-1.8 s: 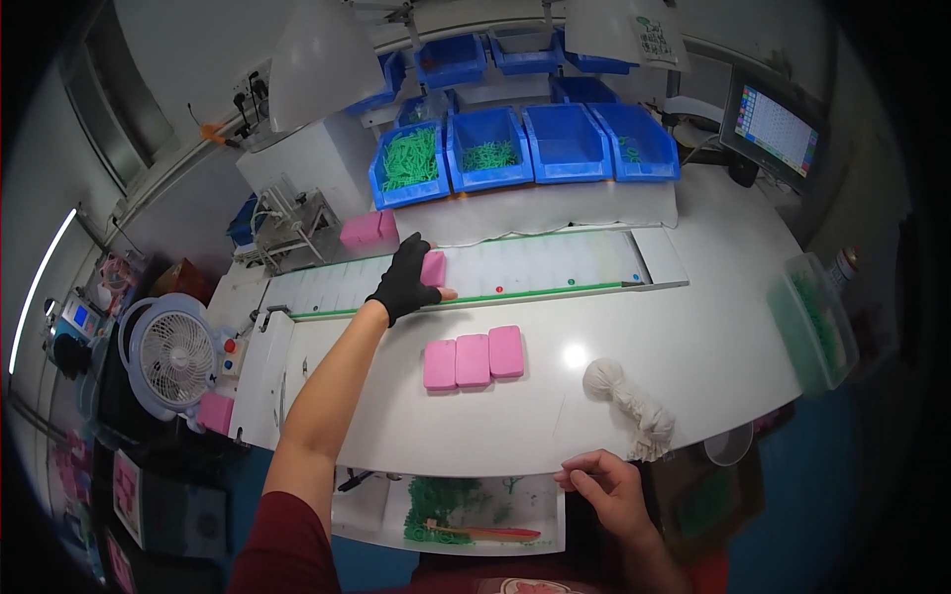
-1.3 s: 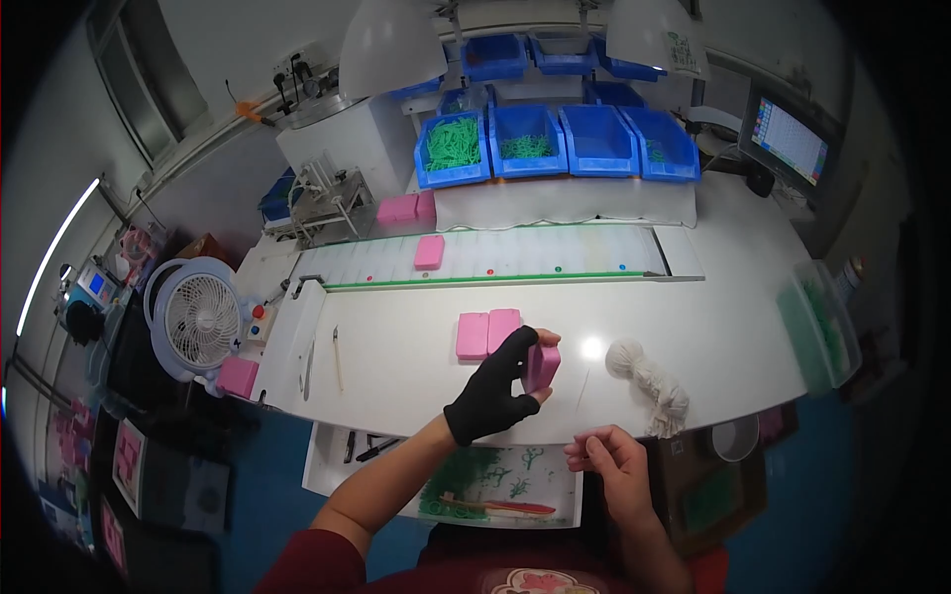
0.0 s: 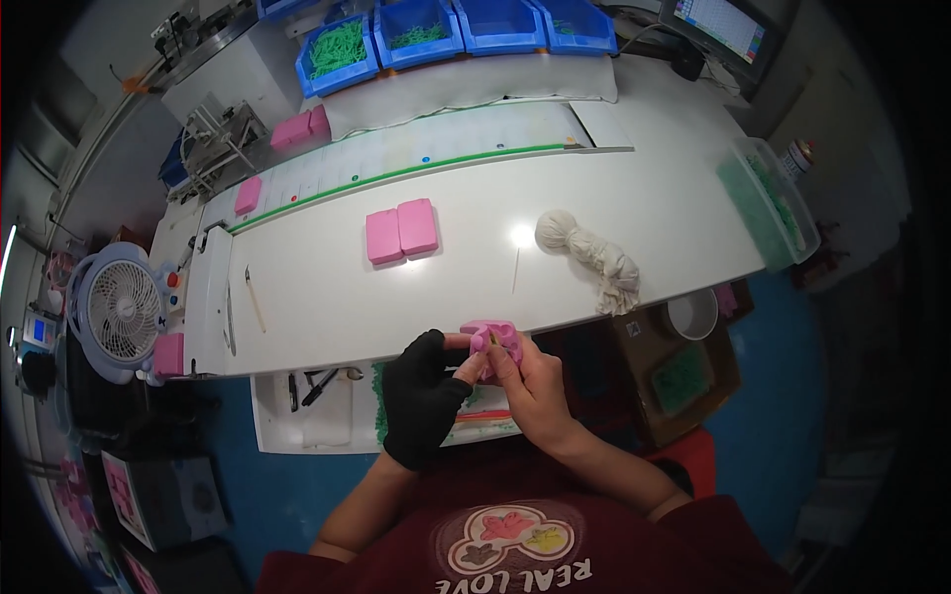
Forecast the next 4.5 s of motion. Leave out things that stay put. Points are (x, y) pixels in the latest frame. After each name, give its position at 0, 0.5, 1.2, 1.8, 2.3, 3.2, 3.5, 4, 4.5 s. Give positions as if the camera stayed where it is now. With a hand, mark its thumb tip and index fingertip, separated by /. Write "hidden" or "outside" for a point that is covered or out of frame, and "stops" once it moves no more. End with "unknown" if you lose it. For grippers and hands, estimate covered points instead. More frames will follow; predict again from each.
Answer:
pink rubber mold: (492, 346) (479, 356) (454, 372) (449, 387) (427, 385) (420, 388) (399, 359) (394, 351) (400, 356)
small green wax pattern: hidden (491, 347) (458, 369) (455, 376) (450, 378) (441, 384) (420, 351) stops
left hand: (480, 356)/(476, 343) (452, 369)/(449, 322) (474, 397)/(446, 344) (446, 405)/(439, 363) (452, 384)/(410, 341) (415, 405)/(439, 364) (386, 378)/(409, 330) (373, 355)/(397, 325) (381, 350)/(406, 331)
right hand: (489, 350)/(483, 336) (516, 336)/(488, 336) (484, 366)/(481, 365) (475, 385)/(472, 376) (452, 376)/(450, 382) (464, 361)/(468, 363) (440, 361)/(454, 344) (438, 348)/(448, 343) (445, 355)/(458, 360)

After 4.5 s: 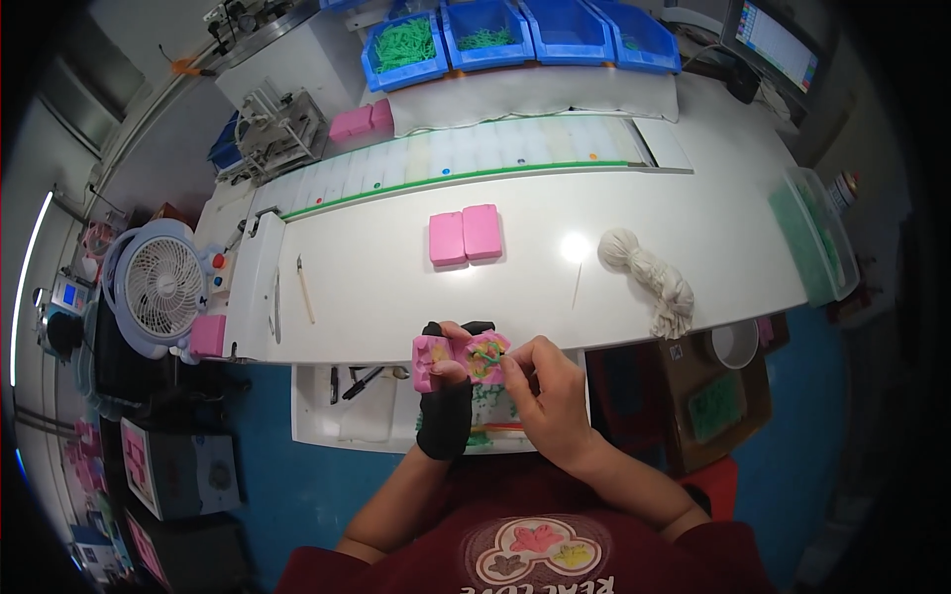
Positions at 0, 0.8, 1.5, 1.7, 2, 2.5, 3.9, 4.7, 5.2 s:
pink rubber mold: (459, 361) (478, 363) (437, 327) (455, 301) (456, 298) (470, 316) (502, 355) (506, 350) (487, 346)
white cloth powder pouch: (649, 276) (649, 276) (649, 276) (632, 279) (551, 311) (628, 279) (643, 290) stops
small green wax pattern: (489, 356) (508, 355) (694, 255) (701, 258) stops
left hand: (443, 354)/(466, 335) (474, 360)/(481, 342) (409, 320)/(446, 299) (456, 301)/(463, 275) (445, 285)/(475, 267) (458, 304)/(455, 295) (525, 350)/(501, 314) (503, 341)/(497, 326) (480, 358)/(470, 320)
right hand: (504, 364)/(516, 370) (530, 350)/(534, 359) (683, 251)/(701, 248) (635, 290)/(638, 256) (567, 332)/(555, 300) (631, 282)/(633, 257) (526, 339)/(533, 342) (520, 346)/(525, 336) (546, 335)/(537, 318)

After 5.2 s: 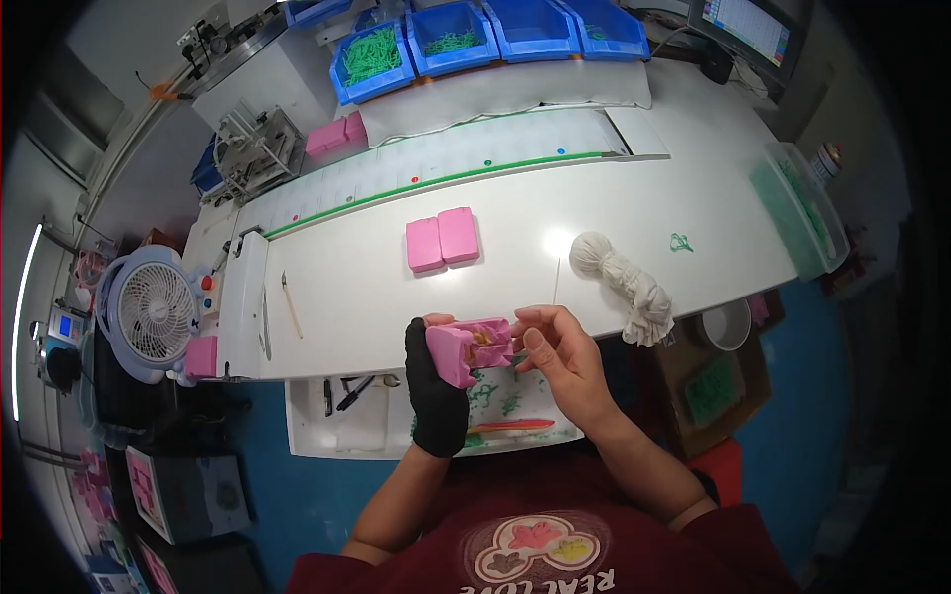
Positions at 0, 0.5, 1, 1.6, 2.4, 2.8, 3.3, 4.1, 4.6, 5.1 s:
pink rubber mold: (470, 349) (481, 363) (472, 345) (465, 352) (479, 355) (477, 363) (401, 154) (403, 136) stops
pink rubber mold: (458, 235) (458, 235) (458, 235) (458, 235) (458, 235) (458, 235) (458, 235) (464, 234) (514, 327) (521, 338)
left hand: (464, 362)/(450, 325) (479, 372)/(454, 346) (457, 361)/(434, 329) (439, 350)/(405, 328) (471, 348)/(461, 330) (508, 394)/(468, 319) (417, 215)/(411, 158) (475, 266)/(451, 208) (512, 359)/(491, 269) (514, 358)/(500, 327)
right hand: (525, 333)/(516, 317) (522, 342)/(502, 344) (472, 348)/(475, 332) (495, 346)/(482, 336) (490, 364)/(492, 340) (499, 351)/(500, 342) (540, 336)/(528, 327) (562, 356)/(554, 350) (543, 319)/(528, 314) (524, 343)/(512, 325)

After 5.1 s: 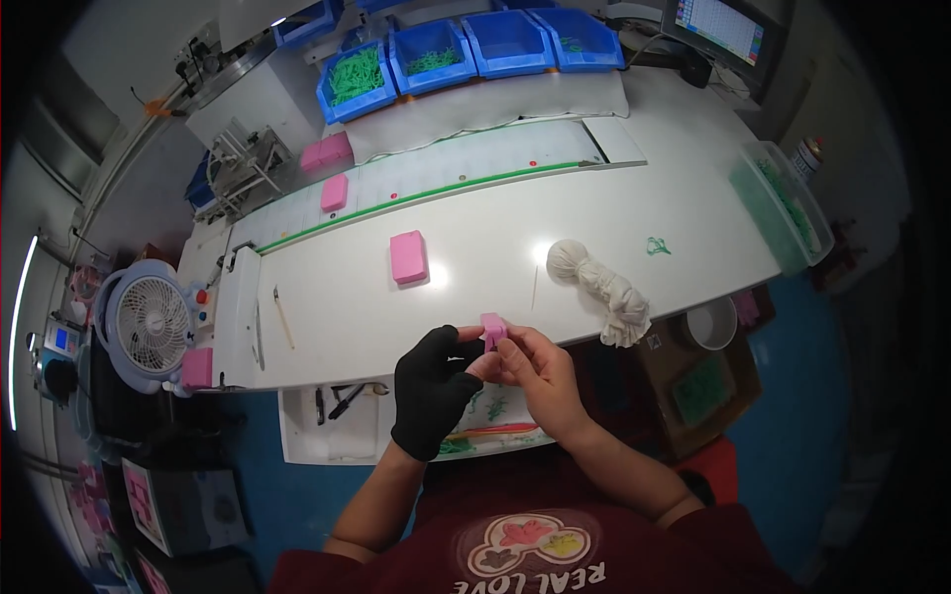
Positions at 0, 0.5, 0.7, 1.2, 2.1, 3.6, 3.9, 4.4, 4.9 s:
pink rubber mold: (493, 337) (506, 344) (510, 347) (493, 365) (472, 383) (423, 363) (432, 372) (421, 348) (426, 343)
small green wax pattern: hidden hidden hidden (497, 358) (458, 379) (457, 370) (465, 378) (455, 344) (457, 339)
left hand: (493, 360)/(480, 331) (498, 355)/(498, 337) (495, 359)/(495, 342) (504, 395)/(492, 344) (464, 403)/(459, 360) (396, 374)/(445, 352) (414, 381)/(448, 356) (409, 347)/(432, 325) (418, 342)/(433, 321)
right hand: (503, 345)/(492, 330) (506, 345)/(499, 340) (518, 345)/(513, 342) (507, 349)/(481, 359) (476, 379)/(484, 374) (482, 366)/(481, 361) (490, 354)/(493, 350) (458, 360)/(473, 345) (466, 334)/(471, 344)

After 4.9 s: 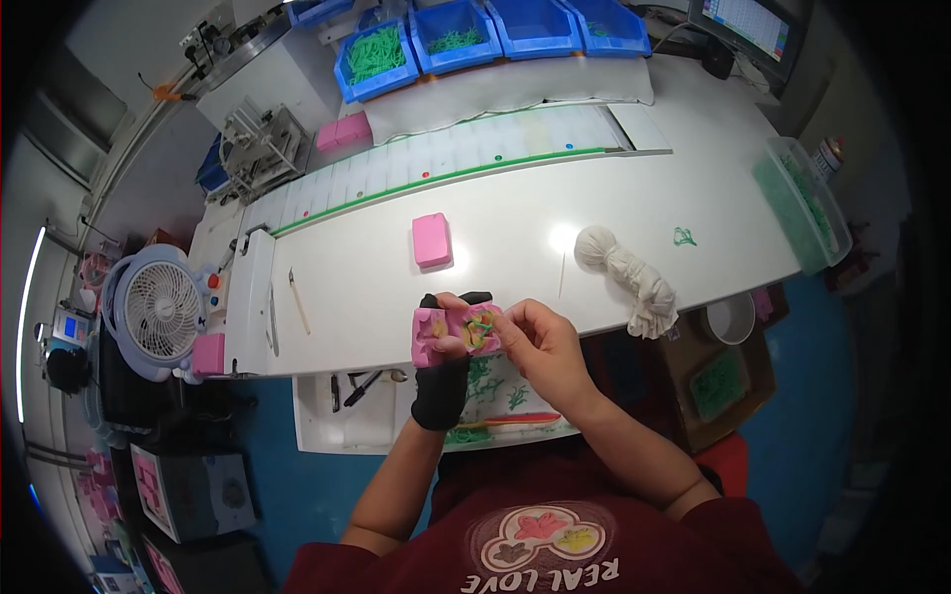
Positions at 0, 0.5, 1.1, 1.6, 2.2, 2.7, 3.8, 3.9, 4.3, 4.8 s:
pink rubber mold: (458, 333) (461, 333) (391, 317) (430, 330) (427, 336) (419, 334) (464, 333) (460, 335) (473, 313) (475, 329)
white cloth powder pouch: (629, 275) (629, 275) (629, 275) (629, 275) (629, 275) (629, 275) (629, 275) (629, 275) (588, 270) (590, 273)
small green wax pattern: (483, 327) (488, 326) (513, 308) (503, 330) (503, 336) (510, 335) (679, 255) stops
left hand: (445, 331)/(459, 308) (466, 320)/(467, 307) (395, 322)/(425, 302) (482, 335)/(469, 303) (454, 340)/(467, 310) (423, 340)/(457, 307) (470, 368)/(457, 327) (464, 368)/(447, 322) (490, 339)/(453, 298) (494, 362)/(450, 326)
right hand: (494, 323)/(498, 333) (500, 328)/(515, 340) (533, 306)/(533, 323) (525, 332)/(522, 342) (523, 347)/(532, 348) (526, 348)/(535, 346) (696, 254)/(702, 253) (686, 254)/(697, 248) (591, 301)/(591, 257) (595, 282)/(599, 252)

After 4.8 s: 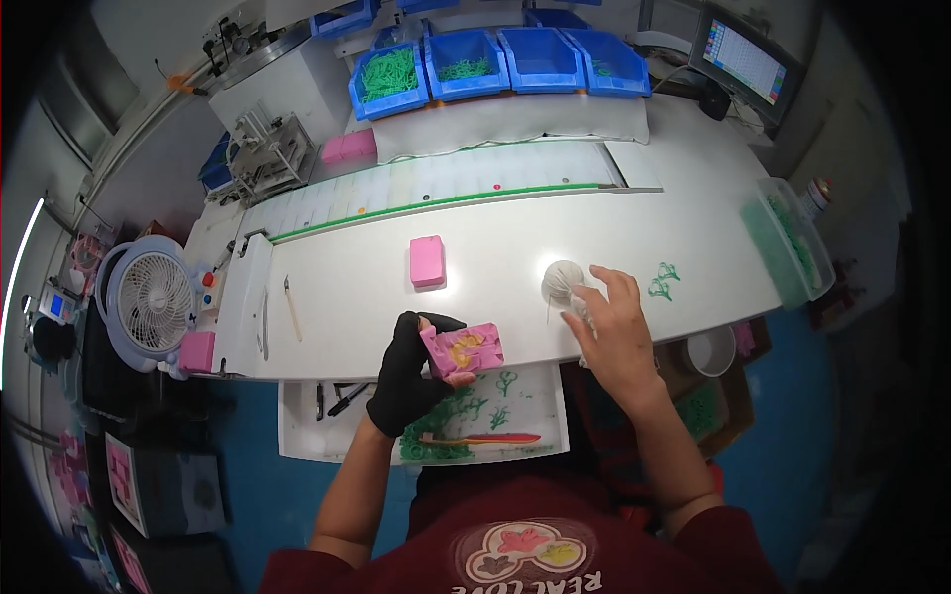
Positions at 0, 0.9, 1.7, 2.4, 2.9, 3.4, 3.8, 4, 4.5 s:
pink rubber mold: (462, 349) (482, 358) (493, 363) (498, 363) (497, 206) (510, 168) (470, 170) (462, 170) (588, 155)
left hand: (479, 381)/(439, 344) (469, 340)/(452, 343) (487, 371)/(468, 324) (485, 365)/(469, 325) (502, 241)/(496, 191) (499, 197)/(503, 168) (454, 203)/(459, 172) (446, 203)/(448, 173) (573, 184)/(569, 157)
right hand: (580, 310)/(584, 282) (484, 364)/(494, 336) (505, 357)/(503, 345) (494, 364)/(500, 341) (547, 346)/(541, 328) (547, 369)/(539, 359) (568, 367)/(561, 358) (579, 370)/(573, 362) (588, 366)/(584, 360)

